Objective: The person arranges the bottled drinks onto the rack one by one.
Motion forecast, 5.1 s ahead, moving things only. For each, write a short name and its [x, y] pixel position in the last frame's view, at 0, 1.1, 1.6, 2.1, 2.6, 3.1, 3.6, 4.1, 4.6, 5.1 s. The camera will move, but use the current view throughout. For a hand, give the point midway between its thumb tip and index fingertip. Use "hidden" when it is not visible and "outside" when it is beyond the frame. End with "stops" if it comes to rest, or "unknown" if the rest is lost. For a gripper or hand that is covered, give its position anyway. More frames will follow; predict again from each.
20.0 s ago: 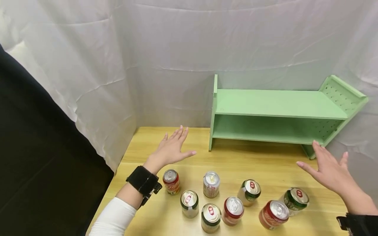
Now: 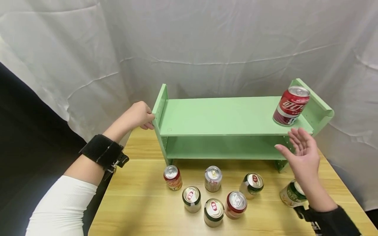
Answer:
red cola can: [235, 205] [235, 205] [235, 205] [236, 203] [235, 203] [236, 200] [243, 183] [247, 171] [259, 144] [257, 122]
right hand: [289, 137] [240, 179] [233, 194] [232, 200] [231, 202] [233, 199] [239, 183] [242, 169] [257, 140] [255, 116]

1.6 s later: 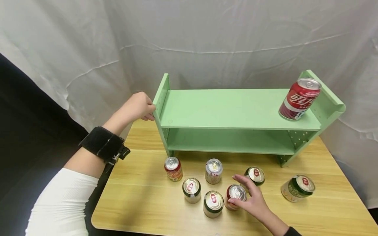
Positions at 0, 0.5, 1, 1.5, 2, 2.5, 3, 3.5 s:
red cola can: [236, 197] [237, 197] [236, 197] [237, 195] [245, 179] [249, 167] [264, 140] [263, 117]
right hand: [234, 188] [232, 194] [232, 196] [234, 193] [240, 177] [245, 165] [261, 135] [261, 110]

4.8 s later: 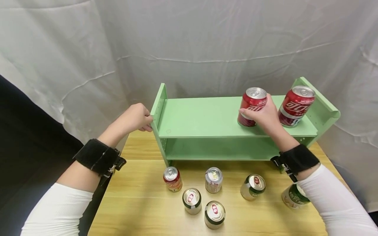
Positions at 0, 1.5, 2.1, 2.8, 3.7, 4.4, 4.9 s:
silver soda can: [213, 180] [213, 180] [213, 180] [212, 179] [213, 181] [214, 183] [217, 173]
right hand: [251, 102] [239, 145] [214, 163] [210, 174] [211, 177] [210, 179] [213, 169]

